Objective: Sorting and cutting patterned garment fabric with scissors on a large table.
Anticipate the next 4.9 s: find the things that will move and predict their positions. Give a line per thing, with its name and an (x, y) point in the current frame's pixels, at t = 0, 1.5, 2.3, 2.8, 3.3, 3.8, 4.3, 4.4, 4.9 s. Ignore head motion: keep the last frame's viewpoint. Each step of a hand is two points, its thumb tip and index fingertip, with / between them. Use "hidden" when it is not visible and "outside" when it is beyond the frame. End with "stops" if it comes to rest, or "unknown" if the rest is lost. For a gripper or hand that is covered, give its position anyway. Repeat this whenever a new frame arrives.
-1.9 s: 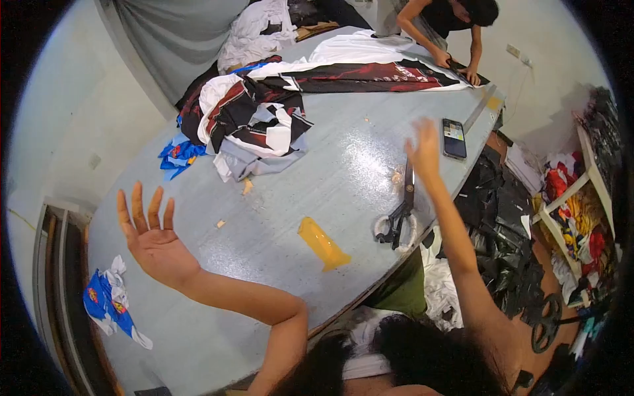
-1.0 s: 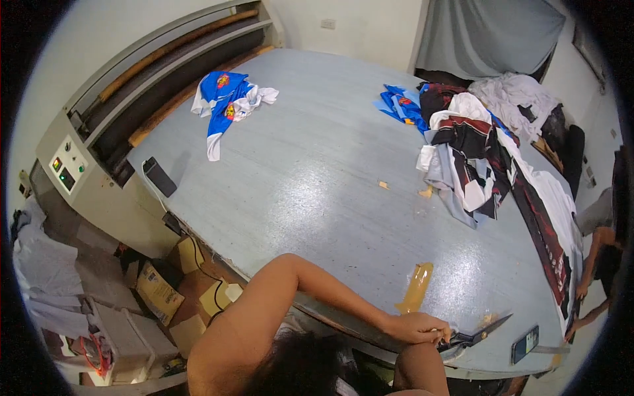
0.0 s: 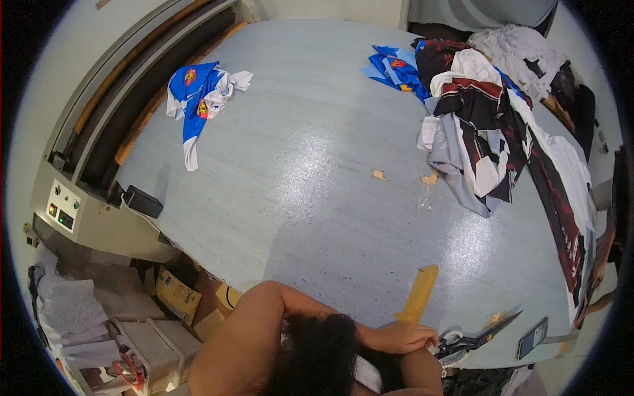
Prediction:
black and maroon jersey panel with white lettering: (461, 163) (461, 163) (437, 180) (399, 194) (339, 298) (381, 213) (393, 206) (387, 238) (352, 219)
left hand: (426, 341)/(434, 343) (438, 239)/(445, 210) (425, 162)/(424, 138) (407, 154)/(409, 137) (316, 265)/(329, 248) (380, 136)/(368, 136) (276, 107)/(257, 133) (222, 148)/(234, 135) (283, 87)/(283, 88)
right hand: outside (564, 217)/(584, 226) (394, 206)/(398, 206) (351, 263)/(345, 261) (482, 200)/(478, 181) (413, 214)/(410, 203) (530, 234)/(529, 226) (538, 267)/(540, 257) (482, 232)/(480, 228)

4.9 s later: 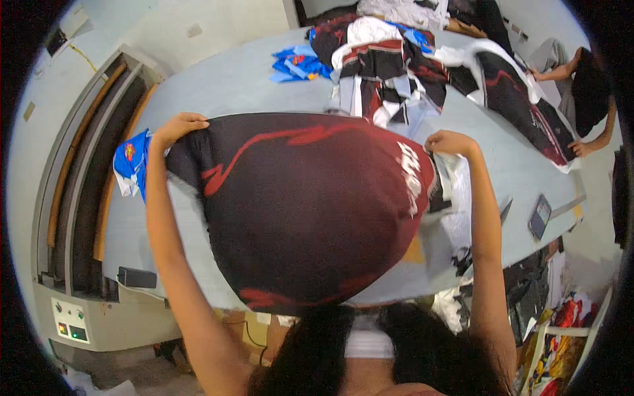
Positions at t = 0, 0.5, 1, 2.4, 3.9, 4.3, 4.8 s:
black and maroon jersey panel with white lettering: (312, 203) (315, 220) (296, 229) (260, 185) (254, 183) stops
maroon and black jersey panel with gray reverse: hidden hidden hidden (372, 66) (372, 66) (371, 85) (419, 162)
white fabric with dark printed section: (369, 33) (369, 33) (369, 33) (369, 33) (369, 33) (369, 33) (385, 93)
left hand: (207, 125)/(207, 127) (244, 163)/(233, 152) (251, 187)/(239, 163) (265, 194)/(245, 195) (257, 196)/(237, 192) (259, 194)/(242, 188) (257, 189)/(239, 185)
right hand: (428, 157)/(425, 155) (440, 172)/(441, 160) (415, 223)/(417, 204) (343, 116)/(358, 92) (363, 87)/(387, 67) (379, 101)/(382, 98) (444, 173)/(449, 163)

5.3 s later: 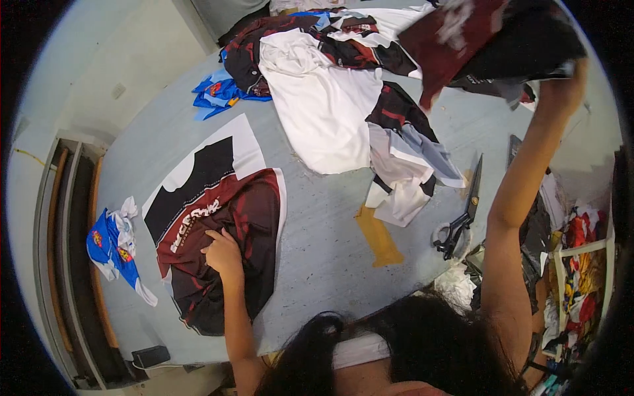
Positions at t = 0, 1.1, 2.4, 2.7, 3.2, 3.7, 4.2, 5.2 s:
maroon and black jersey panel with gray reverse: (490, 45) (391, 57) (315, 153) (287, 187) (250, 60) (258, 69) stops
maroon and black jersey panel with white crest: (408, 163) (408, 163) (408, 163) (408, 163) (450, 108) (474, 100) (365, 96) (340, 218)
left hand: (223, 229)/(206, 231) outside (308, 180)/(309, 162) (242, 155)/(253, 151) outside (375, 67)/(373, 66) (146, 34)/(160, 50) (327, 241)/(326, 206)
right hand: (552, 43)/(544, 28) outside (309, 38)/(286, 49) (402, 153)/(380, 115) (492, 62)/(482, 55) unknown

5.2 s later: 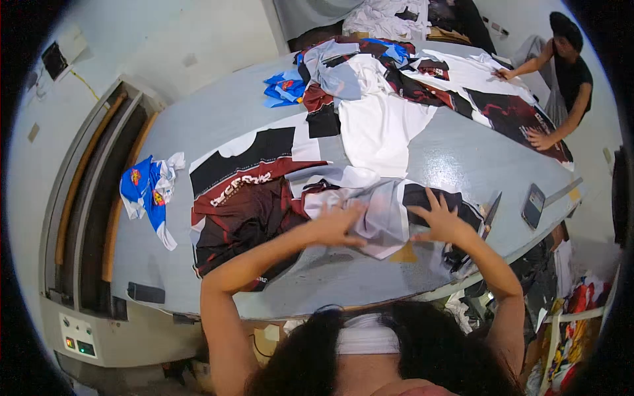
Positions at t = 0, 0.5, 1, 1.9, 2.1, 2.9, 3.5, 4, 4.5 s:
maroon and black jersey panel with white crest: (371, 213) (383, 199) (370, 200) (369, 202) (375, 201) (369, 203) (372, 194) (378, 195) (364, 212)
white fabric with dark printed section: (376, 124) (376, 124) (376, 116) (421, 103) (437, 113) (444, 158) (444, 158) (444, 158) (418, 73)
small maroon and black fabric piece: (433, 69) (433, 69) (433, 69) (433, 69) (433, 69) (448, 73) (435, 72) hidden hidden
left hand: (355, 232)/(361, 202) (414, 210)/(415, 170) (410, 217)/(410, 203) (412, 221)/(414, 203) (415, 220)/(417, 205) (406, 229)/(410, 210) (408, 205)/(399, 167) (391, 219)/(406, 214) (377, 252)/(403, 247)
right hand: (412, 238)/(407, 208) (413, 195)/(404, 175) (362, 137)/(363, 123) (394, 101)/(397, 86) (415, 117)/(422, 118) (435, 90)/(440, 86) (445, 95)/(440, 92) (465, 176)/(458, 137) (480, 49)/(492, 41)

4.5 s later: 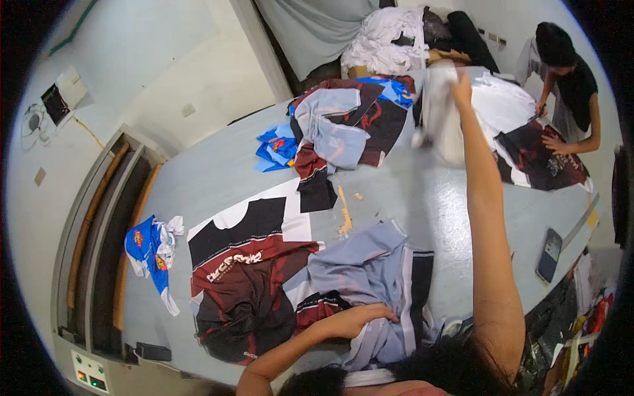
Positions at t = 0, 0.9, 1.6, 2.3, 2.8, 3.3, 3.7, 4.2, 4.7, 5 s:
black and maroon jersey panel with white lettering: (246, 275) (246, 275) (246, 275) (246, 275) (281, 276) (298, 274) (256, 262) (247, 260) (263, 262) (273, 267)
maroon and black jersey panel with gray reverse: (327, 134) (327, 134) (327, 134) (327, 134) (343, 123) (342, 128) stops
maroon and black jersey panel with white crest: (367, 292) (433, 268) (390, 232) (164, 277) (170, 270) stops
white fabric with dark printed section: (444, 114) (457, 90) stops
left hand: (374, 334)/(402, 333) (418, 253)/(434, 224) (363, 242)/(358, 205) (155, 264)/(148, 281) (340, 274)/(334, 248) (353, 292)/(358, 262) (266, 212)/(257, 199) (249, 255)/(241, 240) (305, 301)/(291, 271) (356, 299)/(348, 254)
right hand: (513, 80)/(525, 67) (467, 270)/(474, 253) (400, 252)/(398, 223) (334, 216)/(332, 201) (352, 163)/(355, 155) (347, 166)/(353, 154) (355, 283)/(348, 261) (310, 307)/(295, 292) (372, 226)/(378, 211) (361, 268)/(357, 245)

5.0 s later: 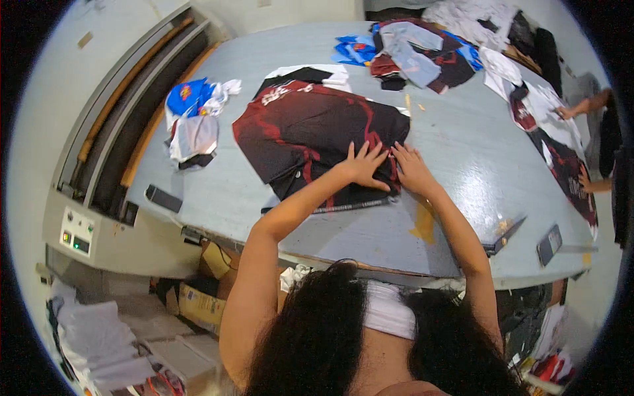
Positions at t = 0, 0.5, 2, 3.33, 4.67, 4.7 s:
black and maroon jersey panel with white lettering: (322, 139) (345, 165) (333, 153) (342, 160) (346, 145) (344, 148)
left hand: (386, 193)/(386, 152) (366, 156)/(364, 140) (361, 154)/(362, 152) (372, 107)/(358, 96) (350, 178)/(346, 159) (338, 174)/(330, 156)
right hand: (395, 167)/(397, 146) (444, 174)/(444, 169) (402, 168)/(400, 143) (469, 255)/(476, 251) (499, 244)/(489, 246) (500, 248)/(488, 251)

